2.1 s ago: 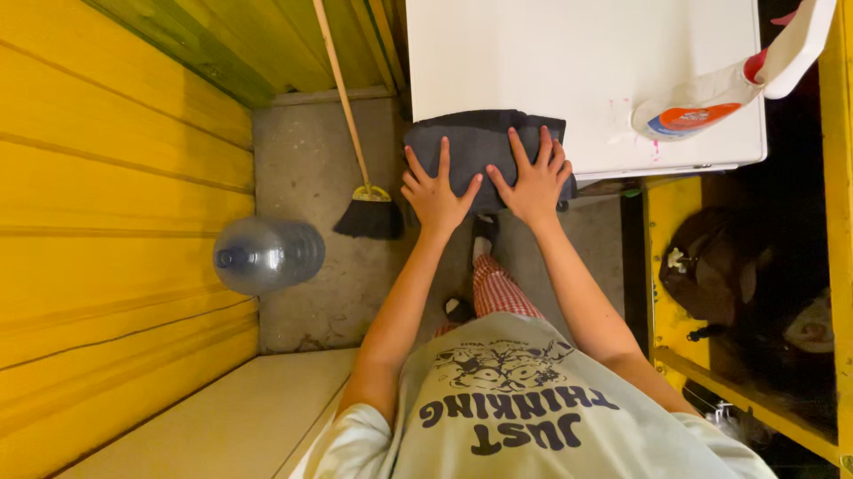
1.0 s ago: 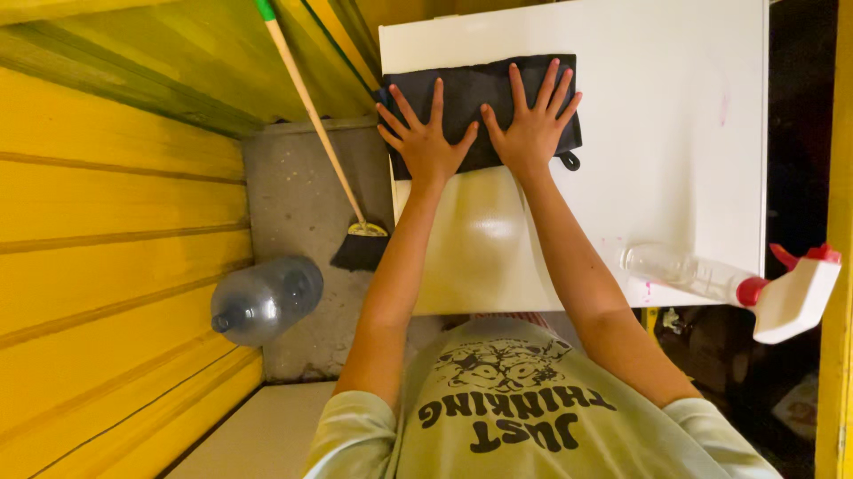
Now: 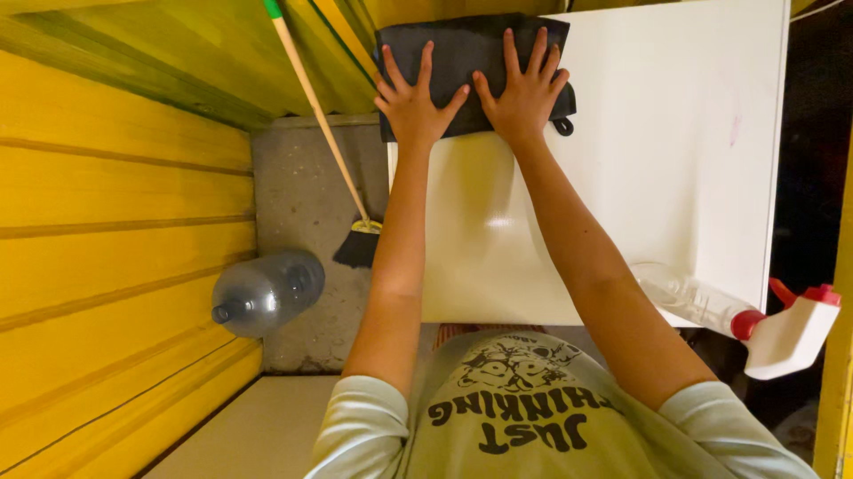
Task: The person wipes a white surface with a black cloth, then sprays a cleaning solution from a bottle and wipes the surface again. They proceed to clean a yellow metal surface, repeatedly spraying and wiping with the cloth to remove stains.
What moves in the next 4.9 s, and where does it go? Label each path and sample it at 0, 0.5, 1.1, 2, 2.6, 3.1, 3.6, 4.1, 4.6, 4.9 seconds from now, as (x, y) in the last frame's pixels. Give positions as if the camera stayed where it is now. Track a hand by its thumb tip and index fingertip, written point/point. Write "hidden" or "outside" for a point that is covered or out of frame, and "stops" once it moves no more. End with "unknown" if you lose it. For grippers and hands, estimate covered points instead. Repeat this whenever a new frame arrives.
black cloth: (473, 75) (478, 166) (481, 253) (480, 139) (469, 73) (471, 77) (481, 185) (483, 269) (494, 226) (492, 176)
left hand: (473, 78)/(431, 26) (472, 172)/(433, 130) (479, 258)/(439, 221) (474, 145)/(433, 102) (461, 57)/(418, 34) (464, 64)/(419, 23) (474, 188)/(433, 150) (480, 274)/(440, 241) (492, 224)/(456, 183) (488, 170)/(450, 128)
right hand: (470, 63)/(509, 10) (474, 161)/(509, 117) (481, 249)/(513, 217) (479, 129)/(518, 91) (464, 36)/(510, 11) (464, 53)/(504, 14) (479, 181)/(515, 150) (486, 272)/(519, 243) (503, 215)/(546, 183) (490, 166)/(543, 126)

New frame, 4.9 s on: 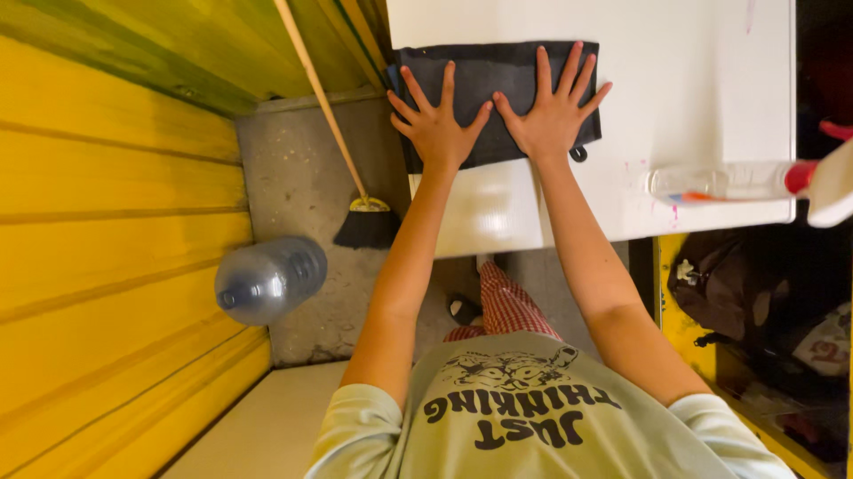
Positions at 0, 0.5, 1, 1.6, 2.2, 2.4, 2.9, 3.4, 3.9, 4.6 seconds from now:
black cloth: (496, 104) (477, 13) (470, 4) (481, 81) (485, 212) (490, 225) (513, 304) (487, 323) (519, 295) (507, 208)
left hand: (490, 100)/(449, 55) (471, 2)/outside outside (474, 76)/(427, 37) (469, 229)/(438, 203) (438, 253)/(412, 245) (422, 304)/(415, 308) (390, 310)/(396, 307) (409, 286)/(395, 276) (506, 210)/(471, 170)
right hand: (493, 92)/(543, 43) outside outside (476, 71)/(524, 27) (515, 220)/(550, 191) (550, 232)/(556, 224) (607, 282)/(604, 272) (568, 294)/(563, 289) (628, 274)/(661, 255) (517, 197)/(550, 153)

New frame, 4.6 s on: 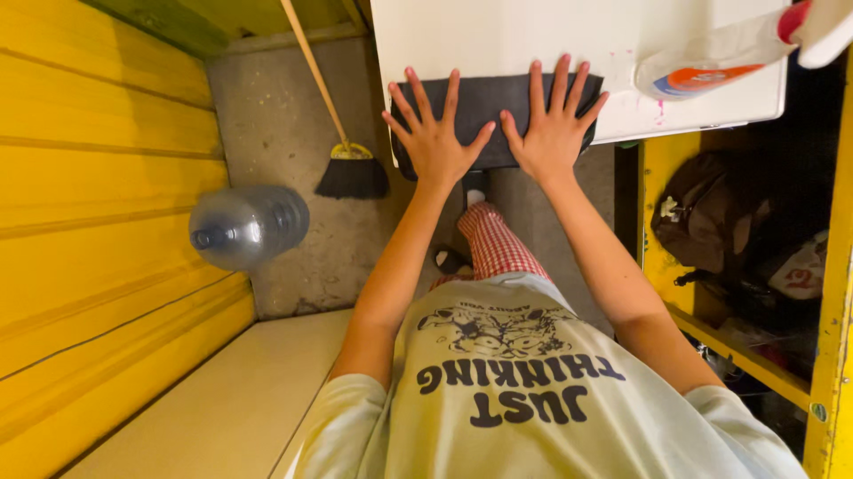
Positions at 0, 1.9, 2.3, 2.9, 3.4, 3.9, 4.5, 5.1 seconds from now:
black cloth: (493, 120) outside (492, 61) (506, 135) (498, 137) (519, 137) (483, 108) (478, 84)
left hand: (493, 122)/(454, 71) outside (490, 42)/outside (478, 129)/(453, 89) (426, 119)/(390, 104) (379, 129)/(345, 83) (396, 58)/(363, 44) (390, 57)/(363, 64)
right hand: (503, 108)/(539, 57) outside (494, 39)/outside (549, 120)/(590, 77) (568, 116)/(575, 100) (667, 131)/(660, 107) (572, 56)/(595, 47) (548, 67)/(584, 63)

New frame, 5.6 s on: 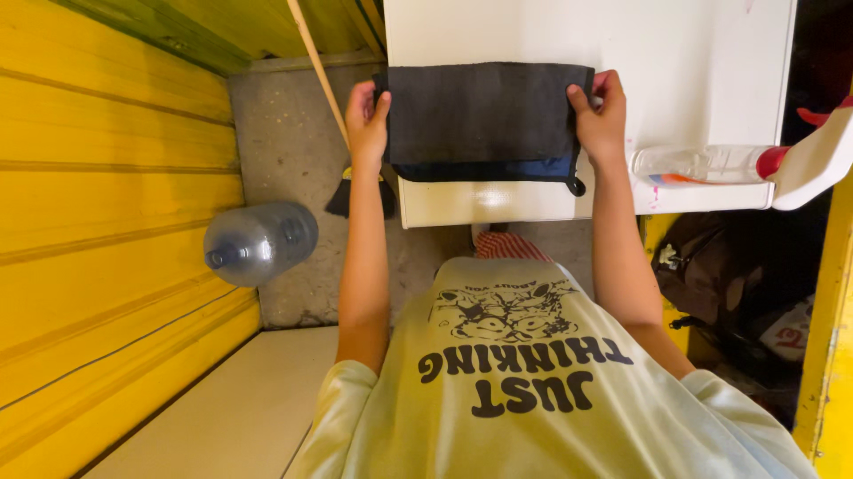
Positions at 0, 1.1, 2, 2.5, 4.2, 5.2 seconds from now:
black cloth: (482, 120) (512, 126) outside (575, 124) outside (510, 179)
clear spray bottle with white and red trigger: (726, 165) (726, 165) (726, 165) (726, 165) (726, 165) (743, 159)
left hand: (391, 81)/(379, 70) (484, 135)/(479, 102) (409, 164)/(406, 149) (445, 134)/(417, 106) (453, 100)/(425, 57) (559, 188)/(525, 141)
right hand: (569, 84)/(588, 82) (494, 92)/(495, 81) outside (529, 150)/(555, 100) (429, 16)/outside (755, 141)/(820, 97)

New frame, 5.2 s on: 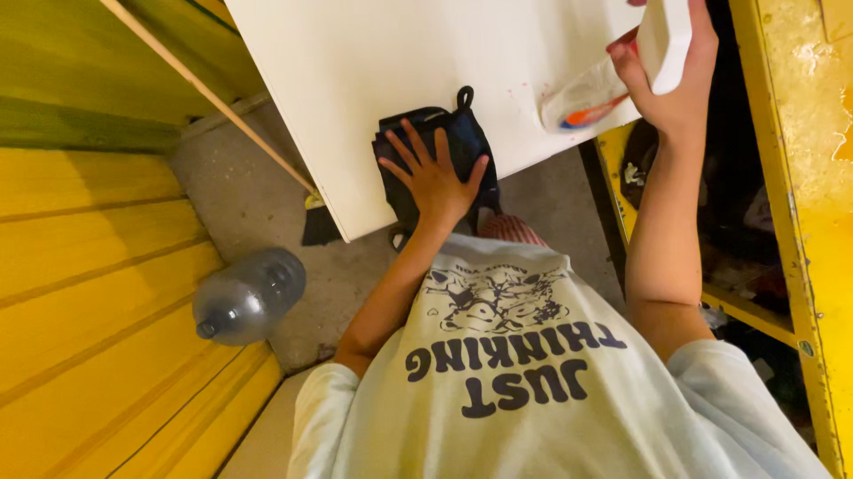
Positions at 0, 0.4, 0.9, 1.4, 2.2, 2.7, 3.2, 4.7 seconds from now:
black cloth: (437, 166) (431, 169) (438, 165) (456, 160) (616, 39) (623, 41) (624, 100) (494, 52)
clear spray bottle with white and red trigger: (613, 82) (646, 230) (624, 136) (432, 35) (416, 41) (419, 42) (339, 71) (344, 81)
left hand: (483, 159)/(437, 127) (476, 158)/(434, 130) (470, 157)/(439, 129) (462, 177)/(436, 137) (454, 129)/(410, 106) (451, 53)/(387, 30) (392, 107)/(318, 110) (385, 81)/(316, 84)
right hand: (619, 63)/(655, 6) (594, 198)/(599, 176) (622, 110)/(629, 76) (415, 29)/outside (554, 60)/outside (567, 59)/outside (571, 121)/(613, 62) (454, 83)/(456, 20)

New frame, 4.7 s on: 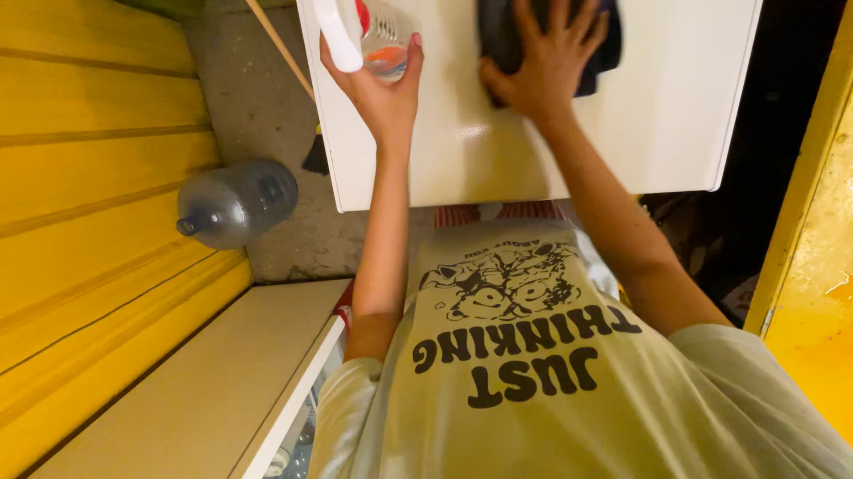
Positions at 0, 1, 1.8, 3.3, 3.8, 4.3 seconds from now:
black cloth: (549, 47) (605, 81) hidden (644, 158) (667, 174) (656, 67)
clear spray bottle with white and red trigger: (371, 33) (342, 67) (265, 205) (353, 136) stops
left hand: (419, 42)/(341, 22) (417, 106)/(316, 94) (325, 202)/(266, 204) (399, 195)/(336, 184) (523, 169)/(509, 128) (583, 120)/(570, 81)
right hand: (495, 66)/outside (546, 107)/(582, 41) unknown

